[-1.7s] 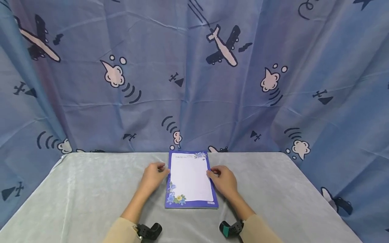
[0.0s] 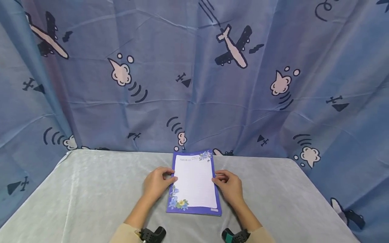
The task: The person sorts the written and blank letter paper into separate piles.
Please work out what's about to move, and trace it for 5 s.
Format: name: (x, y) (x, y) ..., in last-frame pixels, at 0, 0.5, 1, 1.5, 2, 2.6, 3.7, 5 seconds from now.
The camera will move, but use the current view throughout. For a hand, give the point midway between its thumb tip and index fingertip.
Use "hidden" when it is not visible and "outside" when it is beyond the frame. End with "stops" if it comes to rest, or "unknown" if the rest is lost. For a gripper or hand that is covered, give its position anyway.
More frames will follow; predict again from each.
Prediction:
purple-bordered written letter paper: (194, 182) (196, 182) (199, 180) (202, 177) (206, 174) (217, 167) (244, 165) (242, 182)
left hand: (182, 175) (182, 174) (183, 174) (184, 169) (186, 156) (201, 158) (227, 157) (227, 175)
right hand: (220, 176) (222, 174) (225, 172) (229, 167) (234, 163) (247, 158) (275, 157) (268, 173)

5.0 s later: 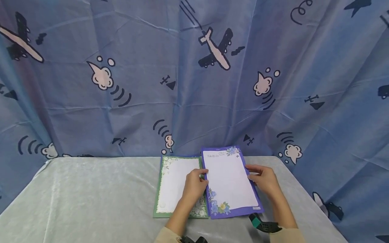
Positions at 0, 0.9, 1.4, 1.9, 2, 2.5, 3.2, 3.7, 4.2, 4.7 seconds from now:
left hand: (214, 175) (214, 177) (214, 178) (214, 180) (215, 180) (218, 181) (218, 182) (218, 182) (214, 181) (182, 179)

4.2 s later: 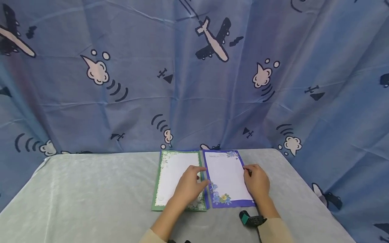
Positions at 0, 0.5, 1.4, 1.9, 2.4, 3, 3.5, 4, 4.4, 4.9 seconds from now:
left hand: (213, 175) (182, 174) (165, 176) (166, 177) (166, 178) (167, 177) (168, 178) stops
right hand: (252, 168) (252, 168) (255, 162) (232, 155) (214, 164) (205, 171) (204, 173) (203, 173) (204, 171) (205, 175)

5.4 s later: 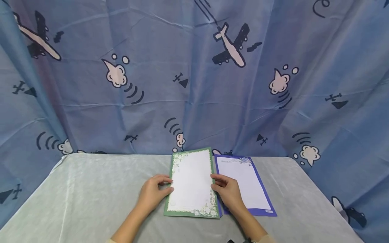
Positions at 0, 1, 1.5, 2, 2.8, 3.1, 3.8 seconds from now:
green-bordered blank letter paper: (192, 183) (192, 181) (192, 182) (191, 184) (191, 185) (190, 185) (186, 177)
left hand: (180, 185) (179, 183) (179, 183) (179, 184) (179, 183) (178, 181) (172, 171)
right hand: (217, 180) (219, 178) (218, 180) (217, 181) (216, 183) (215, 182) (212, 171)

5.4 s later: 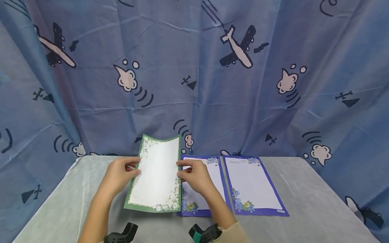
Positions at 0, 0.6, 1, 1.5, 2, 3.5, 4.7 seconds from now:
green-bordered blank letter paper: (157, 174) (154, 179) (153, 181) stops
left hand: (148, 166) (145, 171) (144, 173) (142, 176) (142, 180) (143, 170) (190, 181)
right hand: (184, 168) (180, 174) (181, 178) (180, 181) (180, 181) (186, 176) (230, 179)

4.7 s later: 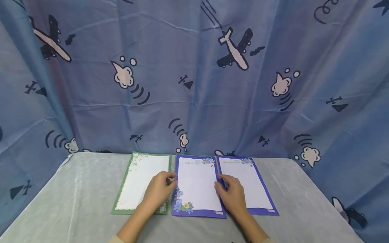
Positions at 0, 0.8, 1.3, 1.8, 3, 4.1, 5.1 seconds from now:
purple-bordered written letter paper: (198, 185) (198, 185) (198, 185) (198, 184) (198, 180) (198, 179) (235, 161)
left hand: (184, 179) (187, 184) (187, 187) (187, 187) (184, 181) (186, 176) (225, 155)
right hand: (223, 179) (222, 181) (222, 182) (223, 183) (225, 178) (223, 173) (259, 157)

